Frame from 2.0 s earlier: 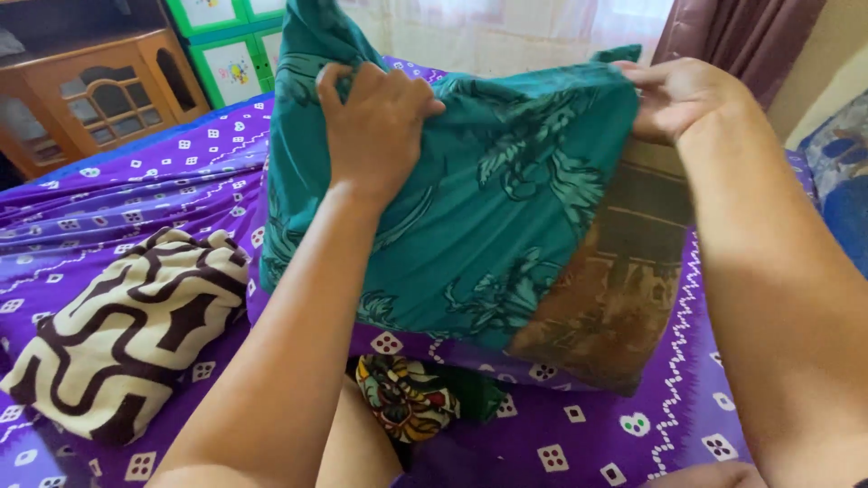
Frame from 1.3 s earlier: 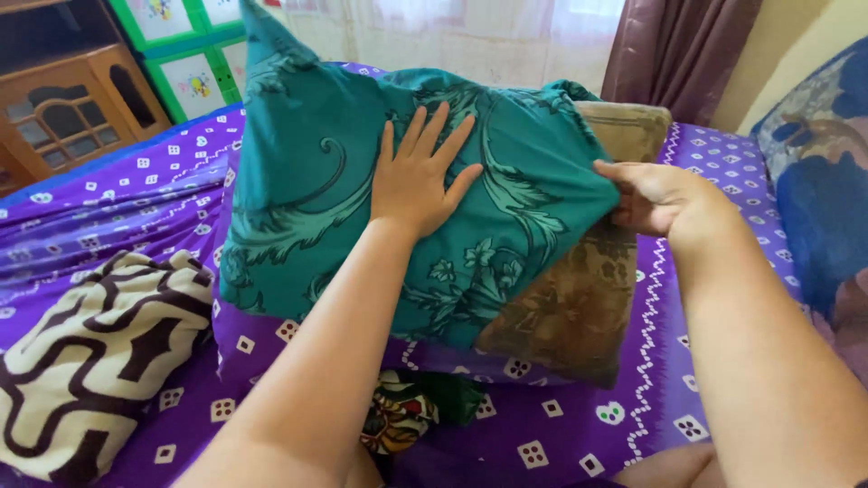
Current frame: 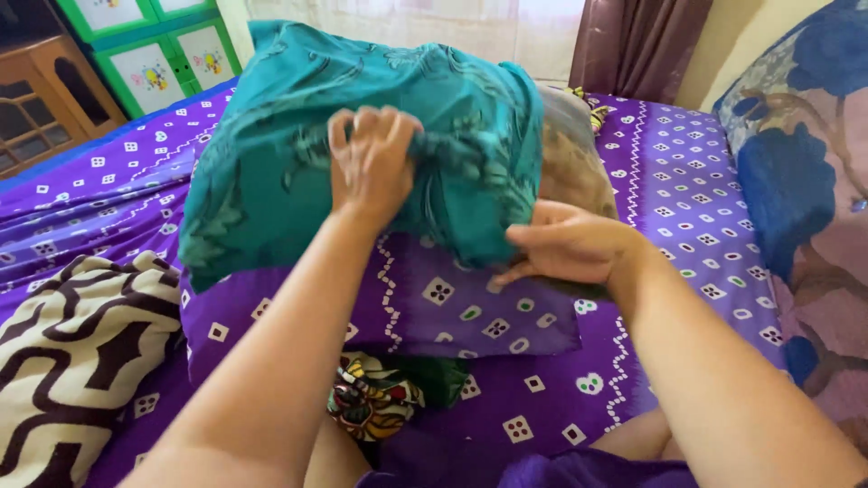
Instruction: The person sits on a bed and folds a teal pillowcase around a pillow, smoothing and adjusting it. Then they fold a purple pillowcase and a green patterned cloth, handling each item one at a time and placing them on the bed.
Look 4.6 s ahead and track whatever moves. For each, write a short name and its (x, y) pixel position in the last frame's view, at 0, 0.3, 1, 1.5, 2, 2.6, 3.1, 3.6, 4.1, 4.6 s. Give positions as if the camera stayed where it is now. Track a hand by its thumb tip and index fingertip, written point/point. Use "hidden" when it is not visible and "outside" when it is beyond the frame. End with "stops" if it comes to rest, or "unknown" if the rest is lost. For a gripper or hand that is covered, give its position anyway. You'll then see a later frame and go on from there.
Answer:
teal leaf-patterned pillowcase: (380, 156) (392, 160) (406, 189) (362, 195) (353, 187) (363, 104) (377, 145) (373, 136) (387, 153) (387, 147)
brown patterned pillow: (572, 176) (585, 174) (599, 227) (521, 271) (515, 289) (493, 228) (493, 266) (495, 225) (465, 280) (465, 278)
left hand: (406, 150)/(414, 138) (420, 230)/(399, 150) (390, 159)/(344, 106) (472, 144)/(422, 116) (440, 154)/(439, 155) (477, 43)/(488, 48) (475, 137)/(467, 128) (498, 88)/(517, 73) (495, 206)/(487, 164) (520, 263)/(476, 181)
right hand: (508, 231)/(477, 225) (550, 236)/(545, 236) (630, 215)/(640, 228) (520, 292)/(522, 303) (595, 214)/(588, 235) (580, 244)/(584, 209) (574, 206)/(563, 225) (561, 202)/(566, 194) (524, 249)/(540, 244) (569, 229)/(558, 219)

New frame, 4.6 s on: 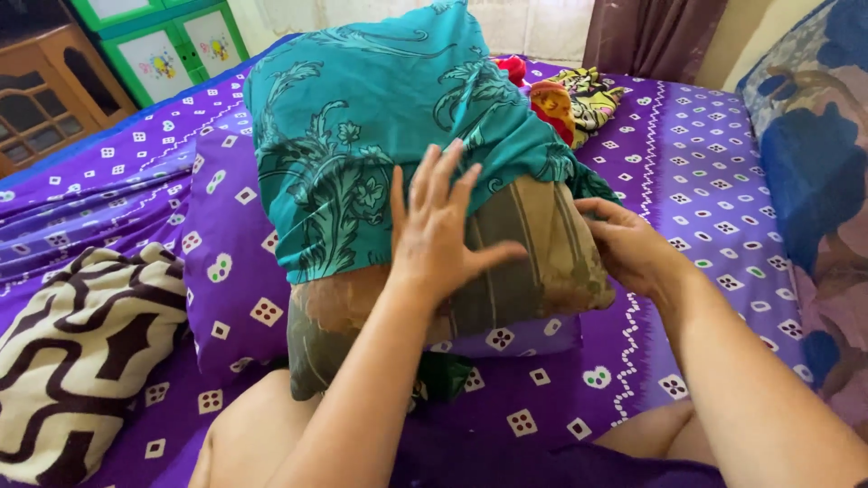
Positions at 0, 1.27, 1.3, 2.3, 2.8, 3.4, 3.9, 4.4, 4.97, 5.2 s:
teal leaf-patterned pillowcase: (387, 136) (399, 147) (397, 146) (396, 128) (394, 128) (401, 142) (395, 134) (405, 107) (404, 84) (415, 85)
brown patterned pillow: (468, 271) (420, 293) (418, 292) (419, 258) (419, 262) (425, 286) (425, 285) (423, 225) (412, 182) (417, 183)
left hand: (524, 257)/(479, 171) (535, 279)/(544, 192) (530, 267)/(541, 196) (553, 227)/(530, 142) (540, 173)/(535, 142) (546, 178)/(552, 170) (544, 212)/(546, 212) (545, 194)/(542, 171) (517, 149)/(525, 145) (521, 145)/(522, 144)
right hand: (578, 220)/(567, 209) (554, 188)/(556, 153) (549, 192)/(554, 153) (586, 184)/(596, 155) (560, 199)/(592, 163) (592, 202)/(610, 196) (582, 211)/(574, 193) (595, 183)/(575, 166) (600, 184)/(579, 169) (566, 216)/(579, 210)

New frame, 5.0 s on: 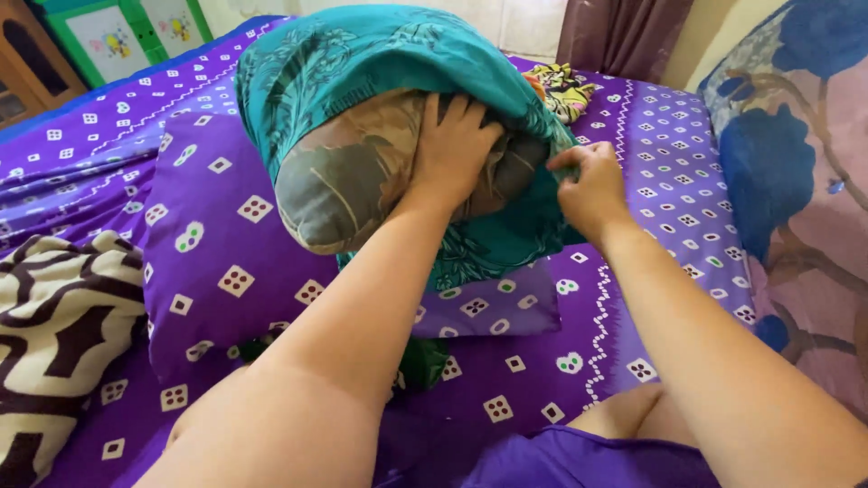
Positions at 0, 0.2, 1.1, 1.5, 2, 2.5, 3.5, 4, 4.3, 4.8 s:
teal leaf-patterned pillowcase: (380, 68) (391, 71) (382, 42) (383, 37) (378, 76) (373, 75) (389, 171) (377, 114) (383, 136) (387, 146)
brown patterned pillow: (387, 169) (392, 170) (405, 129) (399, 120) (391, 159) (370, 154) (366, 135) (312, 168) (356, 177) (374, 174)
left hand: (492, 139)/(500, 135) (496, 134)/(497, 133) (472, 141)/(478, 137) (465, 133)/(471, 144) (475, 215)/(456, 224) (453, 237)/(409, 241) (343, 179)/(295, 186) (281, 227)/(280, 242) (279, 201)/(294, 208) (313, 187)/(288, 213)
right hand: (571, 176)/(552, 161) (539, 207)/(551, 202) (515, 195)/(523, 182) (468, 222)/(465, 203) (482, 218)/(497, 197) (482, 177)/(481, 164) (429, 153)/(467, 178) (365, 166)/(331, 160) (355, 168)/(363, 195) (440, 186)/(463, 201)

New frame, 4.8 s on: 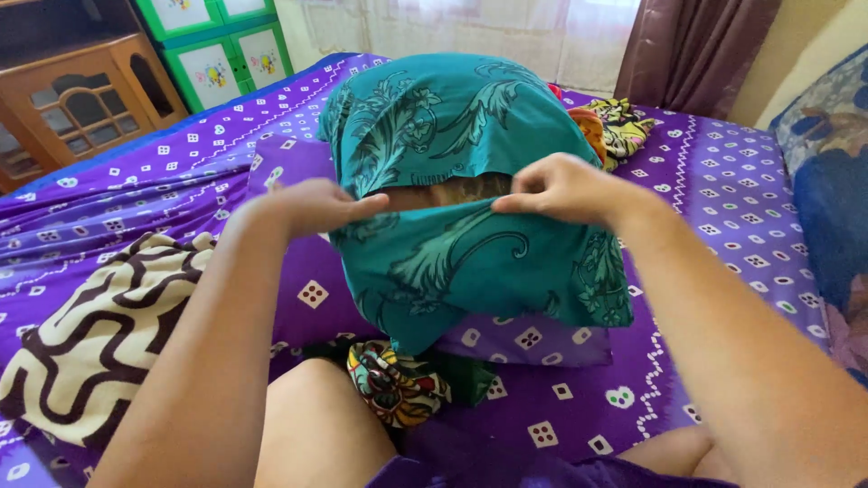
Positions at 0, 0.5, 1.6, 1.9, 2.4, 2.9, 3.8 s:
teal leaf-patterned pillowcase: (454, 169) (477, 185) (450, 213) (445, 209) (457, 204) (447, 206) (458, 210)
left hand: (386, 202)/(360, 225) (374, 124)/(372, 138) (342, 165)/(335, 150) (371, 186)/(365, 168) (359, 146)/(349, 143) (439, 151)/(418, 111) (431, 169)/(415, 126)
right hand: (501, 207)/(522, 221) (626, 110)/(621, 134) (566, 172)/(569, 171) (551, 142)/(560, 174) (539, 132)/(555, 150) (480, 168)/(481, 133) (529, 182)/(533, 150)

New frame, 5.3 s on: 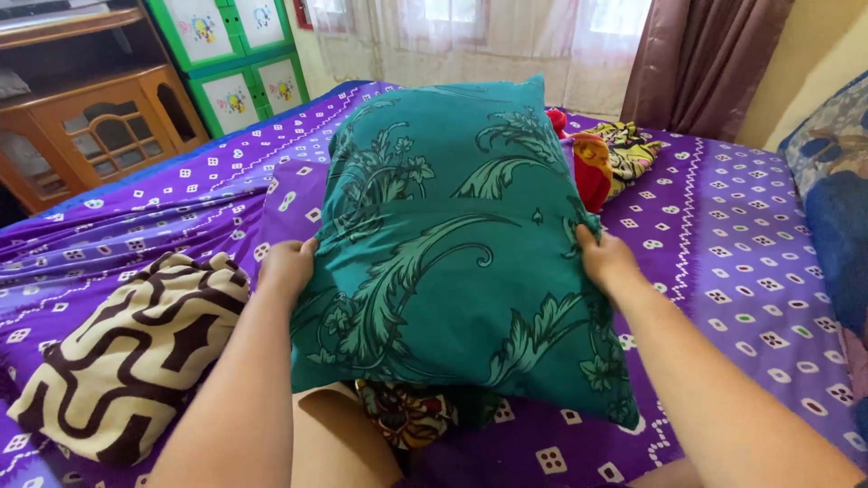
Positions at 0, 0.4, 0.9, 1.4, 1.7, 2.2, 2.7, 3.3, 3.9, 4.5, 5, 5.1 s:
teal leaf-patterned pillowcase: (454, 244) (455, 239) (460, 242) (447, 234) (454, 236) (455, 234) (459, 237) (467, 217) (503, 228) (376, 201) (376, 259) (386, 259)
left hand: (319, 240)/(315, 251) (449, 203)/(442, 158) (302, 253)/(271, 240) (461, 238)/(467, 194) (391, 214)/(381, 173) (459, 240)/(462, 191) (559, 408)/(540, 276) (492, 262)/(518, 221) (534, 302)/(579, 274) (372, 196)/(366, 145) (239, 214)/(241, 188) (242, 255)/(247, 234)
right hand: (581, 231)/(588, 246) (499, 199)/(502, 155) (581, 239)/(601, 212) (475, 226)/(470, 188) (525, 224)/(525, 189) (495, 233)/(495, 192) (569, 216)/(574, 240) (589, 170)/(581, 187) (669, 165)/(613, 189) (590, 129)/(548, 155) (486, 169)/(473, 196) (494, 189)/(484, 202)

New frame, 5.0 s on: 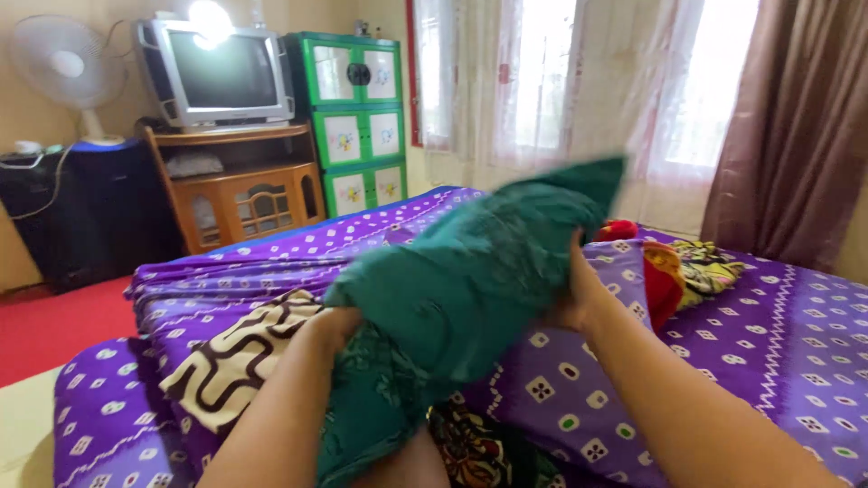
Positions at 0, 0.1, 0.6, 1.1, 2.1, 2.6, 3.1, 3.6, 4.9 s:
teal leaf-patterned pillowcase: (454, 298) (461, 300) (459, 205) (536, 311) (522, 321) (507, 327) stops
left hand: (365, 252)/(371, 235) (359, 281)/(365, 267) (348, 217)/(353, 217) (397, 215)/(394, 220) (532, 260)/(528, 230) (551, 265)/(558, 233) (494, 251)/(479, 236) (466, 249)/(443, 233) (415, 241)/(384, 229)
right hand: (546, 237)/(536, 261) (552, 254)/(544, 268) (576, 182)/(579, 192) (626, 184)/(626, 194) (582, 270)/(584, 244) (561, 270)/(560, 249) (640, 254)/(628, 251) (626, 252)/(639, 230) (588, 281)/(596, 266)

